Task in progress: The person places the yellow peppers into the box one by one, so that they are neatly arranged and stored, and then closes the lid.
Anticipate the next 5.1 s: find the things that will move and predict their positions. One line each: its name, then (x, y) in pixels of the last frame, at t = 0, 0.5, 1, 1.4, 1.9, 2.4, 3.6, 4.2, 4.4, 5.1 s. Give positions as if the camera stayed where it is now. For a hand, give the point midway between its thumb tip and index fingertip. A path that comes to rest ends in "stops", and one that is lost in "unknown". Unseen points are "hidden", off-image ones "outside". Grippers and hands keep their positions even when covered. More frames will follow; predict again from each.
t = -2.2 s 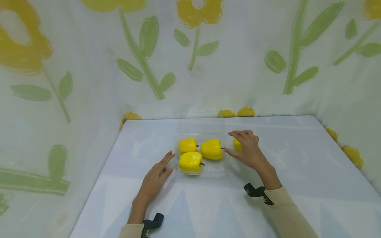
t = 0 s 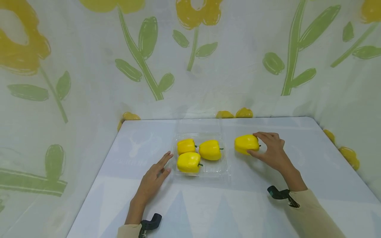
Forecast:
yellow bell pepper: (246, 144) (244, 146) (241, 148) (237, 149) (229, 152) (223, 154) (211, 160) (211, 162) (209, 163) (214, 159)
right hand: (250, 144) (249, 146) (245, 147) (240, 148) (233, 151) (227, 153) (217, 159) (216, 161) (215, 161) (219, 159)

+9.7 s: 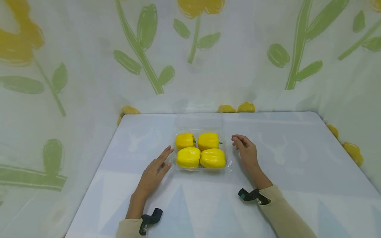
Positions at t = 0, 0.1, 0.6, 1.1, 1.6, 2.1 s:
right hand: (232, 137) (232, 138) (229, 134) (228, 129) (226, 126) (225, 125)

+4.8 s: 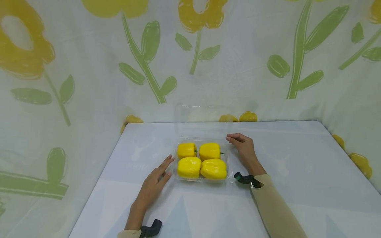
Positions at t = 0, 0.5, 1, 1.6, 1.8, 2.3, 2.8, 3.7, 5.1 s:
clear plastic box with hinged lid: (202, 151) (202, 152) (202, 154) (201, 157) stops
right hand: (227, 137) (227, 138) (227, 141) (228, 141) (228, 141) (228, 142) (227, 141) (227, 142) (233, 165)

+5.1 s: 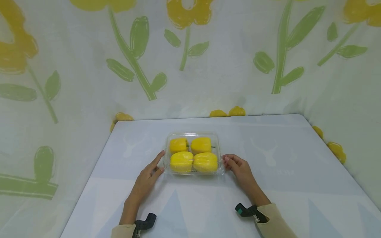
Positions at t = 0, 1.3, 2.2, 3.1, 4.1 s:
left hand: (162, 161) (163, 161) (163, 161) (163, 171) (164, 172)
right hand: (223, 158) (220, 173) (222, 162) stops

